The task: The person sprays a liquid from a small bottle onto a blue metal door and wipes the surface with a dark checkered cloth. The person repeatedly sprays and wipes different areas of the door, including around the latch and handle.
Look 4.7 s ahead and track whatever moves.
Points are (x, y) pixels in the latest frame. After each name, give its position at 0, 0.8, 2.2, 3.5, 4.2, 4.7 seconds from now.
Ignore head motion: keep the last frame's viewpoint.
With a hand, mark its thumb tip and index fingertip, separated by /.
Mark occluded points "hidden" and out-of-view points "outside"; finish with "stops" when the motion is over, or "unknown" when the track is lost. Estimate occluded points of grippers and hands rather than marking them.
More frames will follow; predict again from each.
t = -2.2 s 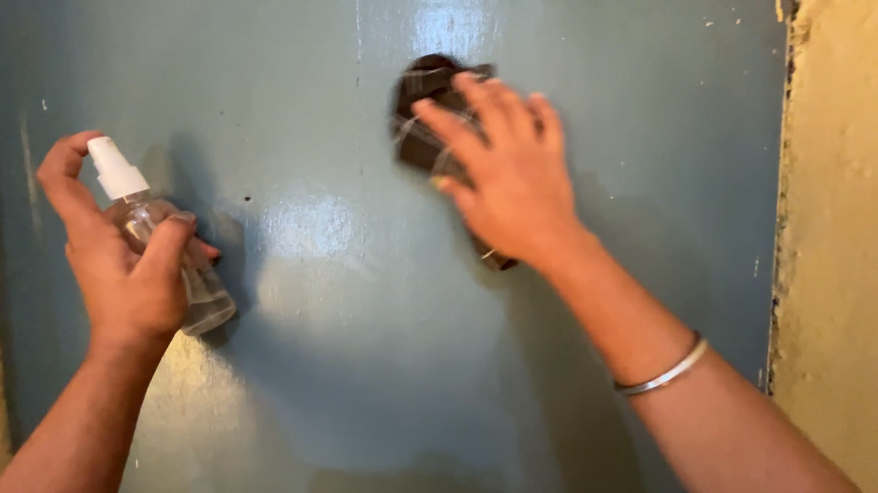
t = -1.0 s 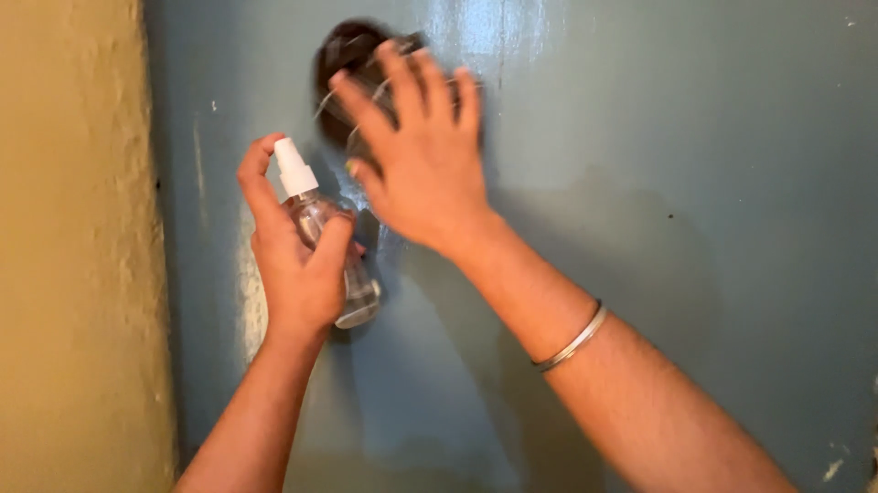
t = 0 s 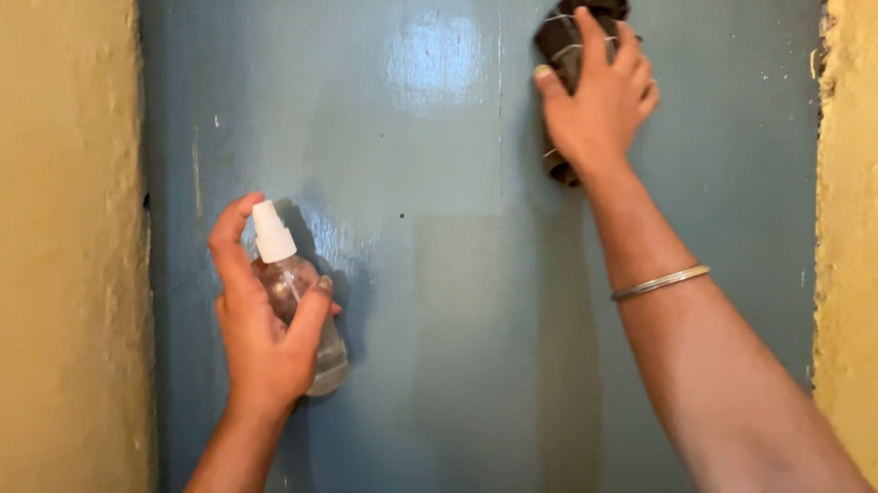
dark checkered cloth: (576, 75) (371, 221) (422, 270) (292, 167) (677, 134) (471, 89)
right hand: (540, 79)/(583, 13) (400, 278)/(346, 227) (446, 320)/(397, 281) (310, 236)/(265, 163) (654, 126)/(695, 71) (432, 122)/(472, 42)

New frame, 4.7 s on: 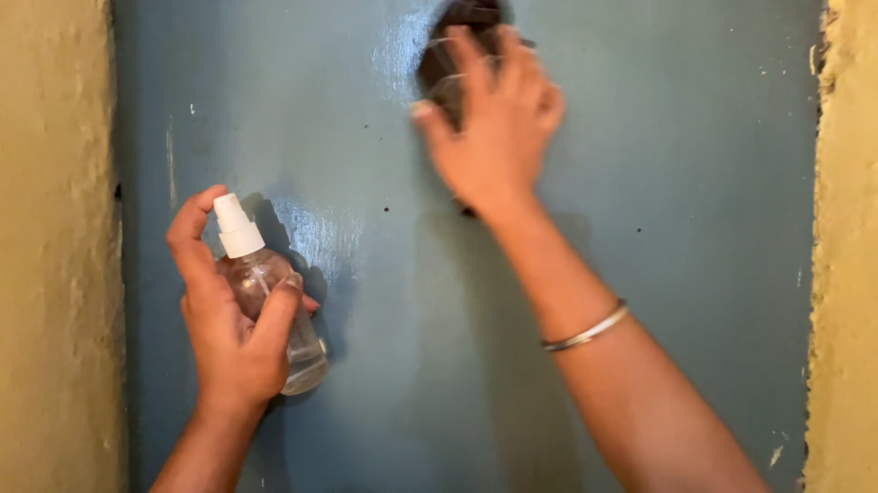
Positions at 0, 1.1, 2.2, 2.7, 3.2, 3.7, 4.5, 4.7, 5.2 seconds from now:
clear spray bottle with white nozzle: (266, 297) (276, 287) (272, 289) (271, 292) (273, 292) (213, 285) (234, 282) stops
dark checkered cloth: (460, 82) (608, 119) (553, 182) (556, 88) (441, 142) (282, 216) (548, 96) (456, 97) (268, 190)
left hand: (286, 280)/(217, 195) (291, 271)/(233, 191) (286, 271)/(228, 190) (287, 274)/(225, 190) (291, 275)/(221, 191) (239, 259)/(140, 189) (251, 265)/(181, 179) (252, 266)/(177, 179) (248, 267)/(174, 184)
right hand: (420, 115)/(460, 33) (584, 115)/(627, 56) (547, 222)/(543, 157) (528, 75)/(575, 20) unknown

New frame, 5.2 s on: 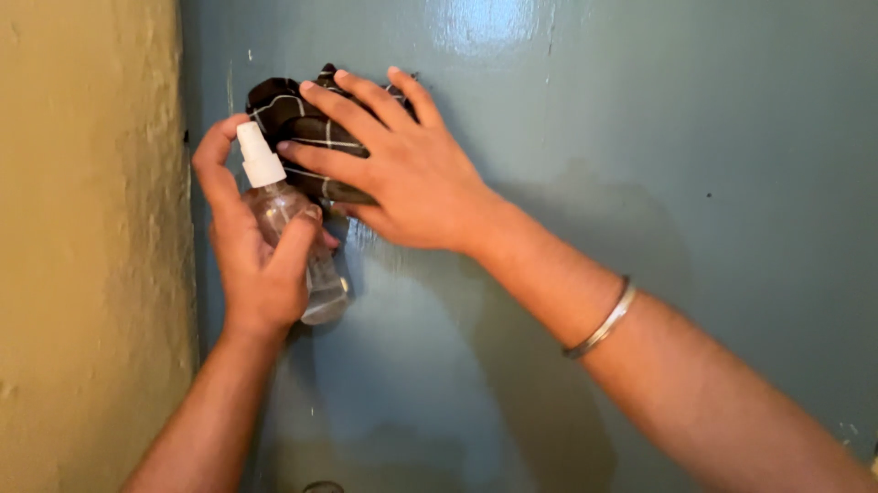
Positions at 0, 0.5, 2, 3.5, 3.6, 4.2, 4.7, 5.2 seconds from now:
clear spray bottle with white nozzle: (289, 225) (290, 229) (283, 221) (286, 216) (282, 212) (303, 218) (345, 283) (347, 286)
dark checkered cloth: (322, 137) (584, 42) (617, 119) hidden (665, 171) (434, 200) (571, 192) (572, 191)
left hand: (304, 211)/(237, 127) (305, 212)/(241, 125) (296, 212)/(234, 134) (292, 221)/(221, 140) (294, 213)/(226, 134) (310, 219)/(267, 132) (363, 270)/(319, 198) (363, 272)/(319, 207)
right hand: (341, 206)/(290, 147) (558, 42)/outside (594, 129)/(614, 52) unknown

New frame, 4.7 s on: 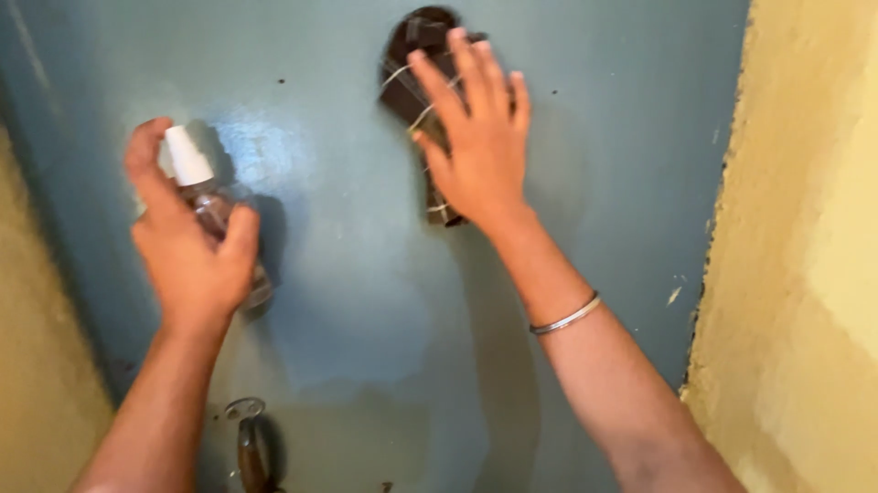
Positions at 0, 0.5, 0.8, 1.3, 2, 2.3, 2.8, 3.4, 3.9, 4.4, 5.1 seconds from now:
clear spray bottle with white nozzle: (215, 219) (216, 221) (214, 219) (215, 218) (217, 220) (222, 222) (221, 219) (223, 216) (221, 214) (302, 219) (307, 218)
dark checkered cloth: (431, 103) (429, 101) (278, 164) (452, 104) (300, 199) (366, 164) (540, 121) (320, 182) (320, 199) (379, 199) (542, 101)
left hand: (234, 204)/(159, 133) (233, 206)/(159, 142) (235, 202)/(153, 136) (233, 207)/(157, 134) (241, 203)/(157, 129) (239, 208)/(160, 131) (241, 205)/(163, 129) (247, 203)/(167, 125) (246, 202)/(162, 122) (327, 215)/(271, 132) (324, 218)/(276, 135)
right hand: (417, 134)/(417, 57) (382, 137)/(422, 64) (280, 222)/(237, 155) (441, 130)/(448, 57) (300, 258)/(265, 193) (362, 202)/(339, 131) (513, 124)/(557, 64) (315, 241)/(282, 172) (336, 244)/(289, 191) (384, 244)/(350, 192) (521, 130)/(540, 59)

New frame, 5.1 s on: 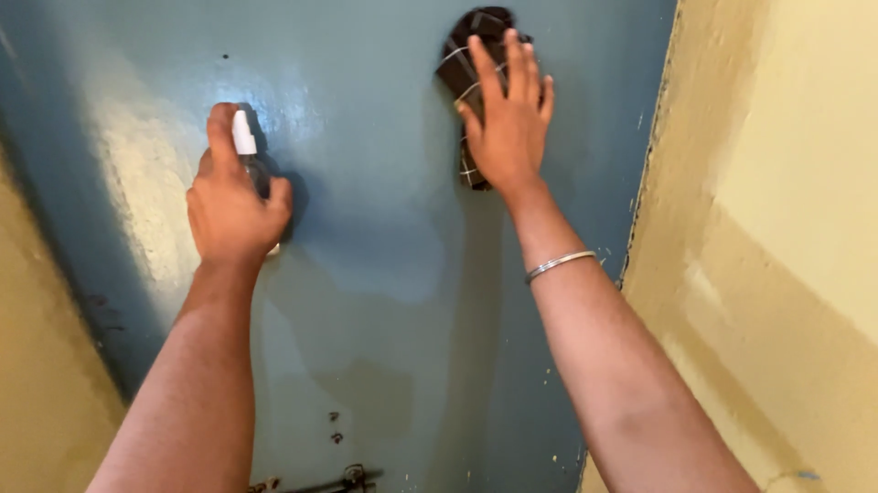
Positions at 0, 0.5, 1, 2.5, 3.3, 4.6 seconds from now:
dark checkered cloth: (480, 85) (370, 120) (439, 124) (539, 114) (323, 124) (364, 211)
right hand: (463, 111)/(476, 45) (335, 164)/(354, 97) (427, 152)/(427, 89) (517, 117)/(549, 67) (333, 176)/(300, 114) (372, 246)/(344, 207)

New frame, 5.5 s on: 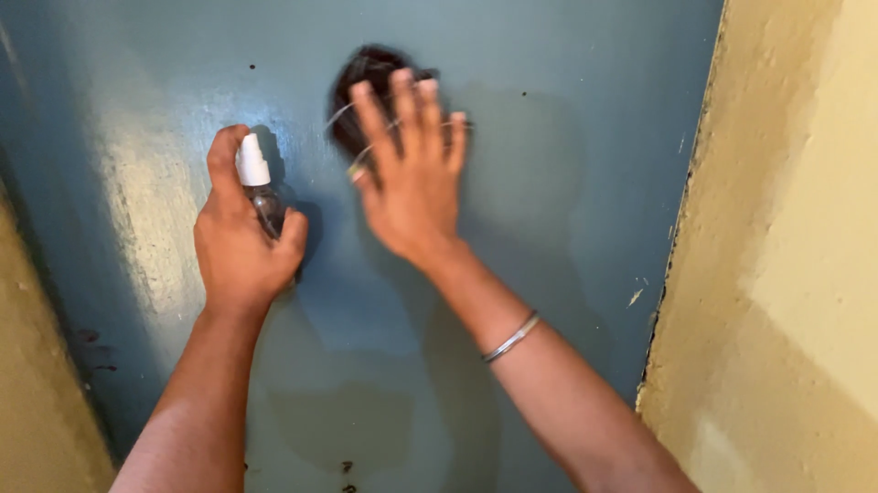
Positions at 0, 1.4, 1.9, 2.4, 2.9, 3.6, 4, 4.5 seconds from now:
clear spray bottle with white nozzle: (266, 210) (296, 204) (259, 94) (264, 172) (278, 153) (482, 72) (502, 131) (292, 131)
dark checkered cloth: (384, 116) (335, 142) (303, 28) (301, 104) (313, 90) (513, 55) (532, 111) (340, 94)
left hand: (289, 210)/(236, 128) (336, 204)/(286, 127) (310, 86)/(241, 11) (304, 162)/(252, 99) (316, 146)/(253, 77) (502, 88)/(477, 12) (510, 150)/(501, 84) (320, 144)/(280, 65)
right hand: (358, 171)/(366, 90) (342, 194)/(316, 147) (321, 91)/(282, 21) (318, 165)/(285, 105) (333, 150)/(294, 92) (506, 99)/(517, 29) (507, 153)/(531, 103) (329, 163)/(325, 77)

